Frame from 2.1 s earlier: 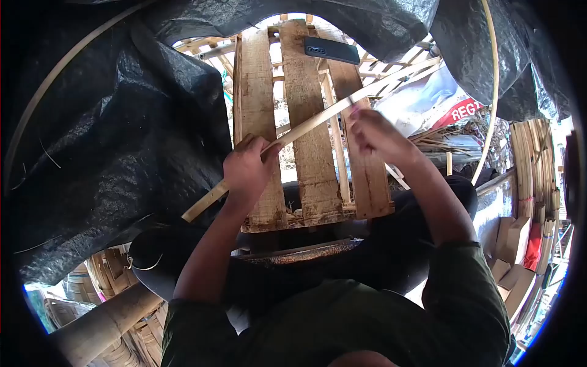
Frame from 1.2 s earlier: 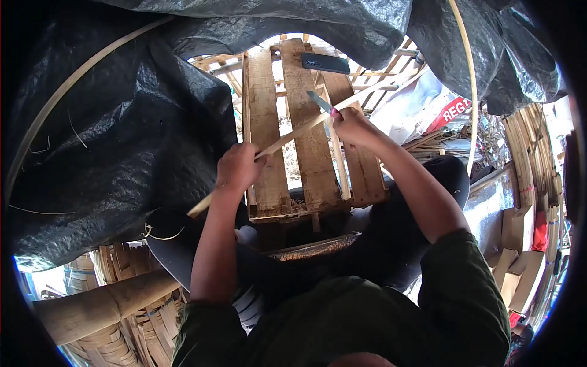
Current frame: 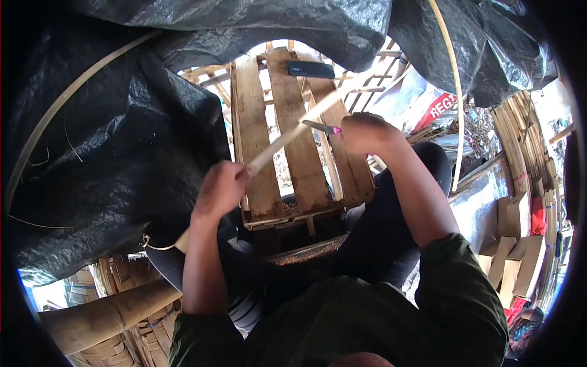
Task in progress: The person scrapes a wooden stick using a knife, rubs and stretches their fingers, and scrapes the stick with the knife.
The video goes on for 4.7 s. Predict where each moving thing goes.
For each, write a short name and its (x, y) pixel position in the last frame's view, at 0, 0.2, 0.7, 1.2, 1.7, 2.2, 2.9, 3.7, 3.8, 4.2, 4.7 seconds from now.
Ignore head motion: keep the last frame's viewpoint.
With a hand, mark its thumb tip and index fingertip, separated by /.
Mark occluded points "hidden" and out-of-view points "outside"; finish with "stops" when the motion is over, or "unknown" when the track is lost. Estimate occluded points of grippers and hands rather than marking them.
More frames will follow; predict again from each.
long thin bamboo stick: (310, 117) (314, 118) (316, 100) (328, 91) (324, 92) (315, 95) (306, 100) stops
knife with pink handle: (329, 129) (340, 124) (350, 110) (357, 115) (321, 74) (318, 93) (311, 102) (318, 92) (316, 92) (328, 90) (310, 102)
left hand: (248, 170)/(245, 182) (245, 173)/(240, 191) (257, 157)/(254, 173) (271, 146)/(265, 154) (274, 144)/(268, 142) stops
right hand: (344, 134)/(355, 144) (355, 131)/(362, 134) (373, 120)/(376, 129) (374, 123)/(379, 135) (335, 81)/(340, 82) (323, 95)/(333, 105) (318, 100)/(330, 111) (318, 94)/(330, 104) (319, 93)/(329, 102) (326, 91)/(339, 104) (307, 104)/(322, 117)

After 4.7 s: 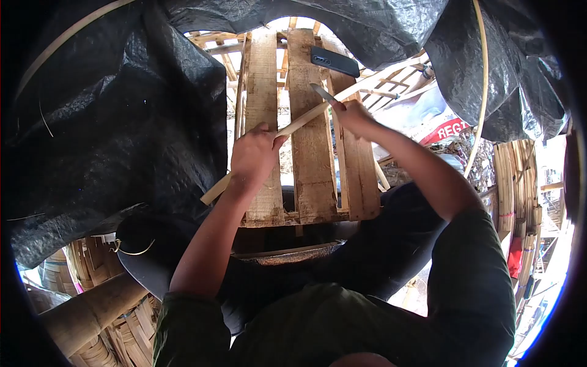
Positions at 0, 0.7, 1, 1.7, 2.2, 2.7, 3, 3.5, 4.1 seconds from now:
long thin bamboo stick: (334, 101) (333, 103) (331, 103) (334, 102) (332, 102) (331, 102) (331, 102) (335, 103) (336, 119)
knife with pink handle: (331, 99) (315, 110) (337, 95) (341, 96) (331, 103) (345, 96) (329, 100) (335, 99) (326, 103)
left hand: (285, 139)/(274, 138) (284, 139)/(275, 137) (284, 139)/(275, 137) (285, 139)/(275, 134) (284, 139)/(274, 136) (285, 138)/(275, 136) (286, 139)/(275, 138) (285, 140)/(275, 135) (297, 154)/(285, 154)
right hand: (329, 101)/(340, 119) (319, 109)/(330, 126) (333, 94)/(345, 113) (338, 94)/(352, 114) (330, 105)/(340, 120) (345, 99)/(348, 111) (334, 104)/(341, 115) (336, 105)/(343, 116) (326, 107)/(339, 122)

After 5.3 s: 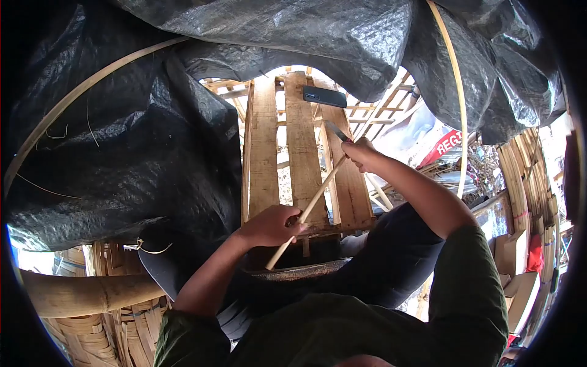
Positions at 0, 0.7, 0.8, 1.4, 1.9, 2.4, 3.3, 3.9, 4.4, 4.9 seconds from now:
long thin bamboo stick: (343, 160) (357, 145) (350, 135) (337, 121) (329, 121) stops
knife with pink handle: (343, 137) (360, 114) (357, 114) (352, 105) (338, 119) (339, 118) (309, 144) (314, 140) (330, 107) (328, 113)
left hand: (302, 227)/(297, 224) (313, 220)/(309, 214) (300, 206)/(298, 204) (280, 174)/(280, 172) (279, 168)/(278, 161) (277, 170)/(277, 164) (285, 175)/(285, 165) (276, 168)/(277, 162) stops
right hand: (343, 144)/(352, 154) (359, 127)/(364, 136) (353, 122)/(358, 134) (355, 108)/(364, 120) (342, 122)/(353, 135) (341, 119)/(352, 132) (314, 145)/(324, 151) (320, 142)/(328, 155) (329, 122)/(335, 116) (330, 121)/(336, 114)

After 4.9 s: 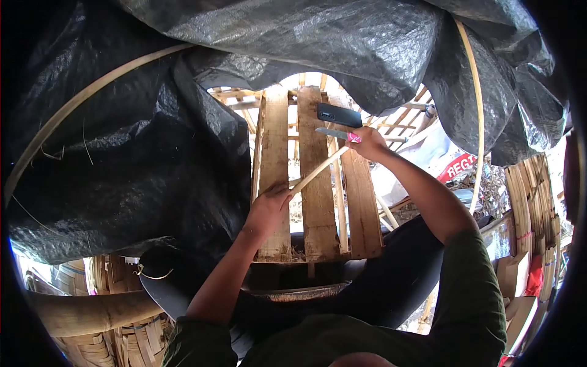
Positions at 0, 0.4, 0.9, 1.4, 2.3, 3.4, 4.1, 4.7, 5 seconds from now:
long thin bamboo stick: (345, 149) (356, 140) (355, 143) (358, 141) (356, 151) (332, 169) stops
knife with pink handle: (344, 135) (365, 123) (370, 141) (387, 156) (364, 150) (333, 159) stops
left hand: (290, 196)/(290, 192) (289, 197)/(289, 191) (289, 197)/(288, 189) (289, 196)/(288, 188) (295, 202)/(294, 191) (283, 223)/(280, 215) (288, 222)/(291, 200) (253, 189)/(251, 172) (285, 203)/(289, 186)
right hand: (346, 144)/(352, 136) (366, 138)/(373, 133) (378, 146)/(383, 156) (390, 163)/(398, 167) (372, 160)/(377, 162) (346, 162)/(346, 159) stops

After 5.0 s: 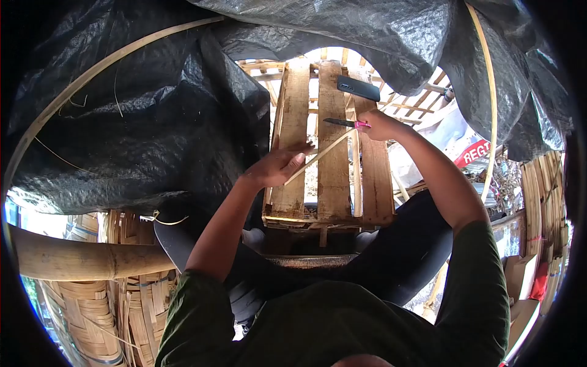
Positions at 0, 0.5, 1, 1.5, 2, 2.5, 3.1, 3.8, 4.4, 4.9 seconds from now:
long thin bamboo stick: (351, 131) (351, 131) (350, 132) (351, 131) (350, 132) (357, 127) (369, 108) (365, 112) stops
knife with pink handle: (350, 124) (350, 124) (349, 123) (348, 123) (348, 124) (352, 121) (387, 110) (372, 116) (369, 115) (373, 109)
left hand: (301, 155)/(307, 143) (305, 146)/(304, 131) (308, 142)/(303, 132) (309, 132)/(305, 131) (348, 44)/(346, 9) (323, 154)/(317, 147) (318, 160)/(321, 149) stops
right hand: (361, 129)/(362, 127) (363, 129)/(363, 128) (365, 129)/(363, 128) (367, 129)/(363, 127) (365, 128)/(359, 127) (367, 122)/(363, 122) (389, 111)/(398, 123) (375, 116)/(384, 126) (370, 118)/(377, 125) (374, 110)/(380, 122)

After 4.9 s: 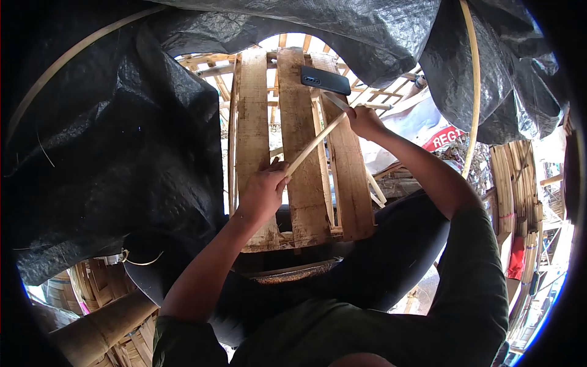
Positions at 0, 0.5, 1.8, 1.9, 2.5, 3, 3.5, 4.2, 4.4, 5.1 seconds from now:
long thin bamboo stick: (339, 118) (339, 118) (321, 138) (319, 140) (327, 132) (324, 136) (335, 127) stops
knife with pink handle: (344, 106) (347, 106) (318, 122) (318, 123) (302, 127) (322, 114) (331, 131) (347, 141) (363, 143) (351, 117)
right hand: (346, 108)/(352, 120) (351, 111)/(356, 122) (320, 132)/(334, 135) (318, 135)/(331, 134) (303, 145)/(309, 143) (321, 134)/(330, 131) (339, 158)/(343, 148) (354, 138)/(359, 143) (375, 139)/(373, 138) (361, 113)/(361, 113)

